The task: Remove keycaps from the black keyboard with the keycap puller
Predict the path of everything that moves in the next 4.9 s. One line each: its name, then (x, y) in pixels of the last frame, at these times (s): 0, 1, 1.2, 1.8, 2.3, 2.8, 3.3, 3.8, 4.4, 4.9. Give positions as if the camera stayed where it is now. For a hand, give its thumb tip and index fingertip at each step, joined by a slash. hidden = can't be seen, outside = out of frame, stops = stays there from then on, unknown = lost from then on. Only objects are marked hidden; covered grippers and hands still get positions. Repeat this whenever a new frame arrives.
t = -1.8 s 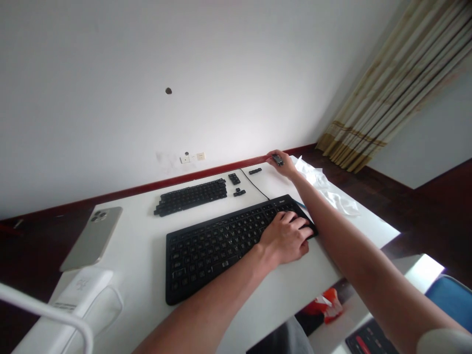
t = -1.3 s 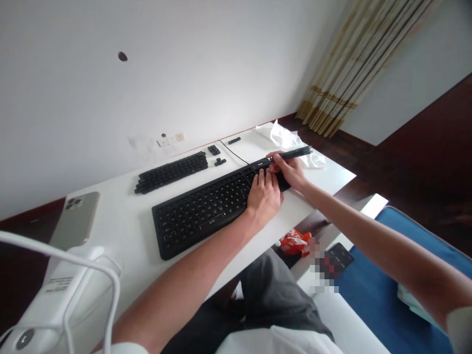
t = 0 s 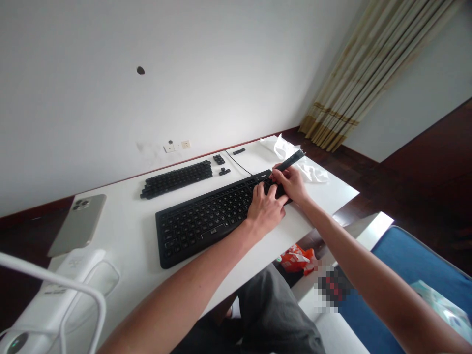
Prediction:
dark keycap puller: (291, 161) (284, 164) (277, 162) (275, 165) (264, 171) (282, 166) (287, 166) (294, 156) (278, 188) (263, 165)
left hand: (283, 205)/(286, 198) (283, 206)/(288, 194) (282, 207)/(287, 193) (283, 207)/(288, 194) (283, 207)/(288, 194) (282, 207)/(288, 194) (282, 207)/(287, 193) (287, 208)/(291, 200) (299, 223)/(300, 224) (310, 237)/(309, 238)
right hand: (273, 170)/(274, 170) (267, 175)/(267, 178) (264, 178)/(265, 180) (263, 184)/(265, 183) (261, 186)/(267, 184) (266, 183)/(267, 185) (268, 181)/(269, 183) (280, 153)/(272, 170) (260, 185)/(264, 182) (252, 164)/(255, 160)

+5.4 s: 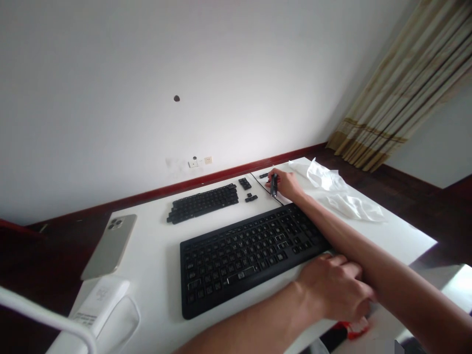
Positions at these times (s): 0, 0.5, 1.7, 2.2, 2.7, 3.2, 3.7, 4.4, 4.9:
right hand: (264, 182)/(270, 180) (272, 179)/(274, 178) (275, 184)/(273, 181) (273, 186)/(272, 183) (271, 182)/(272, 181) (267, 184)/(266, 181) (270, 185)/(269, 183) stops

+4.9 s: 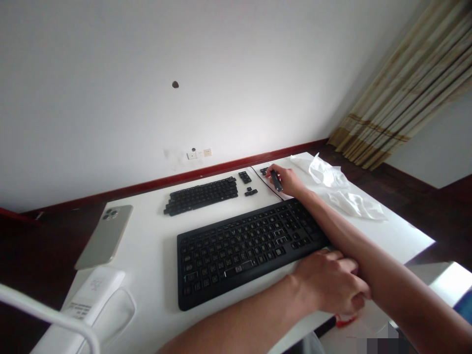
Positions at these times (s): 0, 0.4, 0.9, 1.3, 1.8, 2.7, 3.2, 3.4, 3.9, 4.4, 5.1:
dark keycap puller: (277, 181) (276, 180) (280, 177) (315, 165) (339, 174) (324, 182) (326, 184) (328, 184) (322, 188) (326, 180) (323, 183)
left hand: (365, 293)/(365, 293) (366, 293)/(366, 293) (366, 295)/(365, 294) (366, 296)/(366, 294) (334, 249)/(336, 237) (327, 245)/(319, 213) (329, 245)/(319, 215) (331, 245)/(321, 218) (329, 246)/(325, 222) (326, 244)/(323, 219) (324, 244)/(322, 219)
right hand: (270, 180)/(268, 176) (270, 180)/(268, 176) (270, 174)/(270, 172) (292, 161)/(286, 163) (318, 183)/(308, 185) (308, 193)/(307, 195) (311, 197)/(307, 198) (312, 200)/(308, 199) (311, 204)/(306, 205) (309, 195)/(307, 196) (306, 197)/(306, 197)

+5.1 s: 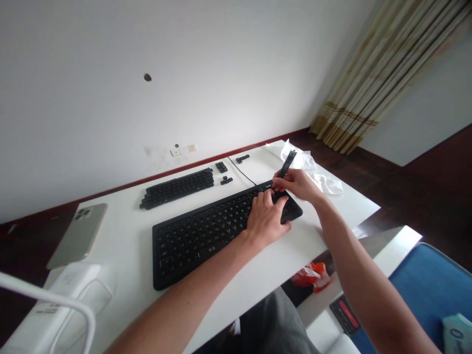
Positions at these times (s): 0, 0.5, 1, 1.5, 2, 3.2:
dark keycap puller: (286, 165) (283, 167) (285, 170) (285, 171) (288, 170) (299, 176)
left hand: (288, 219)/(287, 198) (289, 218)/(285, 197) (289, 218)/(286, 200) (288, 219)/(285, 200) (289, 219)/(285, 199) (307, 243)/(304, 242)
right hand: (272, 179)/(273, 180) (273, 184)/(272, 185) (274, 188)/(272, 190) (276, 188)/(273, 190) (277, 186)/(275, 189) (278, 176)/(277, 173)

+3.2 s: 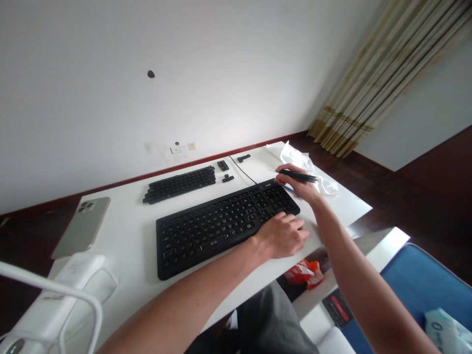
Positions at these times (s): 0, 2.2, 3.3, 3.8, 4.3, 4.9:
dark keycap puller: (298, 176) (253, 161) stops
left hand: (303, 239)/(301, 238) (313, 251)/(309, 250) stops
right hand: (279, 176)/(277, 173) (242, 160)/(248, 158) (247, 161)/(248, 159) stops

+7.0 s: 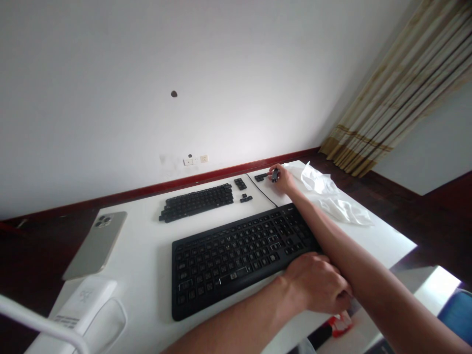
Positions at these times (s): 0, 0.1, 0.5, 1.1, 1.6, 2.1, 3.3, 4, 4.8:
dark keycap puller: (275, 175) (276, 175) (297, 165) (349, 195) (345, 192) (327, 193) (326, 200) (313, 194) (320, 197)
left hand: (353, 301)/(346, 293) (354, 301)/(346, 294) (350, 298)/(348, 294) (324, 255)/(317, 226) (319, 254)/(317, 223) (318, 254)/(317, 230) stops
right hand: (271, 176)/(270, 172) (271, 175)/(270, 172) (283, 155)/(278, 160) (326, 193)/(317, 197) (320, 194)/(317, 203) (308, 198)/(311, 211) (305, 209)/(303, 213) (300, 207)/(299, 210) (304, 210)/(304, 212)

